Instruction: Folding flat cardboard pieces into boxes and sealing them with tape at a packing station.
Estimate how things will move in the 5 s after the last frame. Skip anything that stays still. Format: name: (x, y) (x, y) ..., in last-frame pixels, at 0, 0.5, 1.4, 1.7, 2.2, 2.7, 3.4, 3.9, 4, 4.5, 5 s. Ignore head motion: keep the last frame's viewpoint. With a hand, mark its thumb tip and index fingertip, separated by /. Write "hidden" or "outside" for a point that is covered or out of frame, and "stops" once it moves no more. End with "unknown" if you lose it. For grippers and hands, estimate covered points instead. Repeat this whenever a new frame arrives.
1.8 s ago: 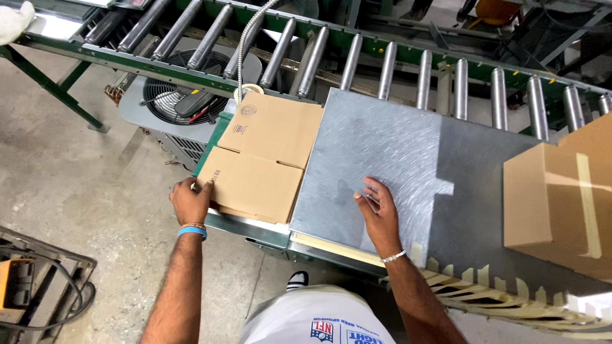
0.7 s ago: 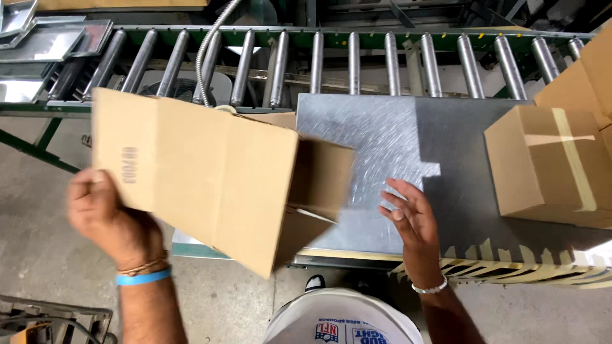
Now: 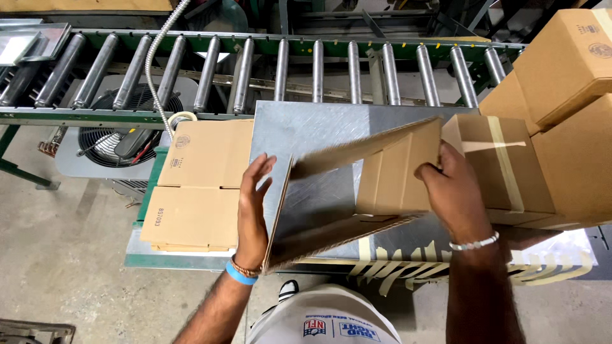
small brown cardboard box: (349, 191) (342, 181) (337, 171) (335, 166) stops
left hand: (239, 198)/(265, 156) (273, 162)/(261, 156) (303, 200)/(277, 152) (302, 180)/(265, 136) (321, 190)/(303, 147) (320, 195)/(299, 146) (319, 196)/(300, 146) (320, 196)/(300, 148) stops
right hand: (420, 168)/(422, 141) (401, 175)/(410, 134) (367, 181)/(416, 118) (364, 166)/(400, 97) (363, 160)/(368, 139) (380, 254)/(375, 260) (363, 273)/(365, 263) (363, 271)/(365, 269) (364, 270)/(365, 267) (357, 310)/(352, 308) (350, 279)/(351, 278)

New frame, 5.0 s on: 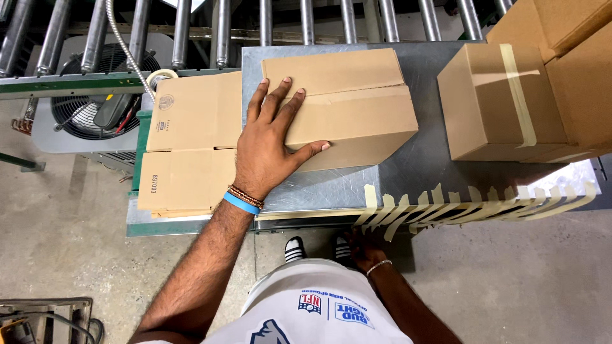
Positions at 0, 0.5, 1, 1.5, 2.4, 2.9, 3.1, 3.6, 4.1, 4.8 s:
strip of masking tape: (369, 206) (362, 214) (403, 223) (462, 216) (297, 135) (324, 116) (320, 120) (320, 127) (298, 68) (327, 79)
left hand: (328, 144)/(303, 91) (328, 145)/(301, 91) (327, 146)/(301, 92) (328, 145)/(301, 92) (317, 148)/(311, 114) (298, 146)/(278, 150) (290, 166)/(260, 173) (284, 190)/(287, 200) (229, 94)/(228, 102) (258, 94)/(261, 104)
right hand: (353, 231)/(354, 230) (374, 268)/(362, 260) (452, 257)/(467, 272) (517, 223)/(547, 229) (337, 71)/(339, 74) (338, 67)/(338, 69) (343, 70)/(346, 72) (343, 62)/(345, 66) (368, 32)/(371, 45) (388, 30)/(403, 56)

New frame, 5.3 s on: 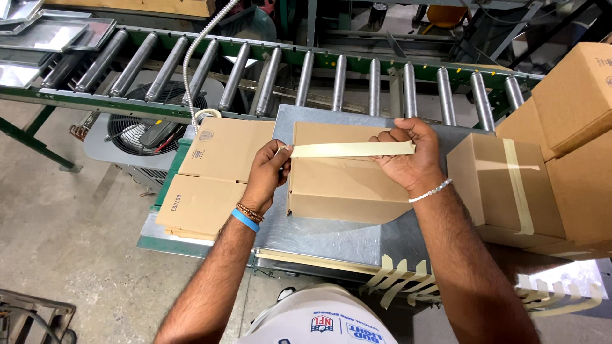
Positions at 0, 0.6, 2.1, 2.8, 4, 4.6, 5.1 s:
strip of masking tape: (350, 150) (350, 151) (349, 156) (349, 158) (357, 161) stops
left hand: (290, 146)/(290, 156) (289, 149)/(292, 165) (313, 167)/(305, 148) (314, 167)/(306, 149) (322, 171)/(318, 146) (397, 192)/(359, 156) (331, 174)/(303, 148)
right hand: (401, 122)/(416, 144) (399, 123)/(415, 145) (405, 156)/(414, 163) (402, 160)/(414, 167) (404, 159)/(418, 179) (402, 157)/(404, 172) (397, 153)/(397, 171)

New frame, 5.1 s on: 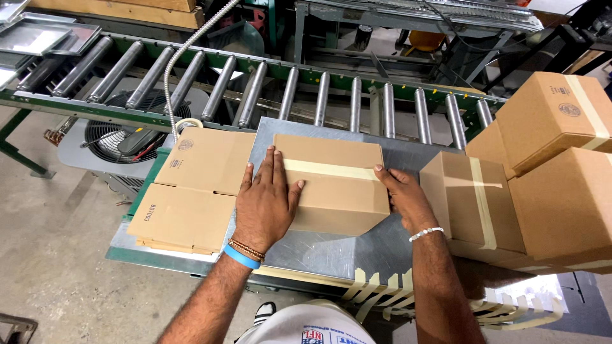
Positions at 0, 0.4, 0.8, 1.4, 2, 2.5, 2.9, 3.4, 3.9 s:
small brown cardboard box: (329, 183) (327, 183) (339, 154) (314, 180) (317, 177) (322, 174) (324, 167) (320, 163) (318, 171)
left hand: (304, 180)/(278, 154) (296, 175)/(273, 176) (266, 192)/(271, 178) (266, 181)/(264, 153) (276, 190)/(267, 149) (271, 173)/(296, 180) (297, 192)/(283, 153) (282, 172)/(278, 156) (282, 173)/(269, 136)
right hand: (368, 162)/(369, 180) (385, 168)/(377, 177) (441, 186)/(406, 182) (378, 211)/(361, 188) (347, 208)/(350, 184) (345, 215)/(347, 179) (383, 161)/(386, 138) (353, 166)/(363, 149) (348, 170)/(354, 145)

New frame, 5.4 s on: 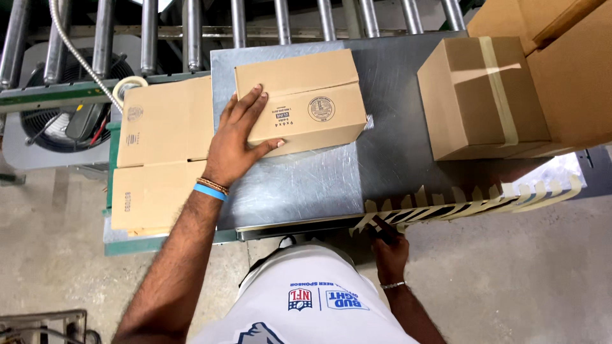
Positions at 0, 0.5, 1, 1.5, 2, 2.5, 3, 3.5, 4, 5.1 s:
strip of masking tape: (367, 216) (367, 216) (372, 224) (370, 252) (320, 167) (290, 87) (295, 70) (268, 66) (282, 65) (283, 74)
left hand: (282, 142)/(266, 94) (284, 147)/(266, 96) (281, 143)/(266, 96) (280, 141)/(265, 93) (284, 144)/(267, 93) (279, 148)/(270, 94) (291, 125)/(285, 117) (229, 108)/(229, 103) (225, 92)/(226, 94) (236, 97)/(236, 96)
right hand: (369, 233)/(374, 217) (365, 223)/(368, 221) (373, 239)/(372, 233) (382, 258)/(379, 258) (332, 124)/(362, 136) (308, 46)/(324, 56) (315, 47)/(320, 45) (319, 43)/(328, 44) (328, 44)/(338, 53) (338, 50)/(347, 64)

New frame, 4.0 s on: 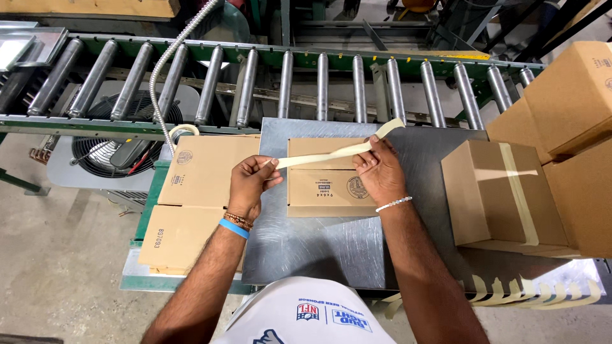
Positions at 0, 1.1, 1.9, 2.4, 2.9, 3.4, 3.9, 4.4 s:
strip of masking tape: (335, 154) (335, 162) (338, 164) (341, 155) (339, 163) (342, 165) stops
left hand: (276, 161)/(275, 162) (284, 166)/(283, 165) (285, 184)/(288, 163) (305, 179)/(305, 151) (301, 182)/(302, 156) stops
right hand: (371, 138)/(379, 146) (379, 143)/(385, 155) (376, 143)/(384, 157) (380, 140)/(381, 148) (377, 156)/(386, 160) (381, 160)/(393, 156) (392, 164)/(399, 159) (391, 165)/(396, 165)

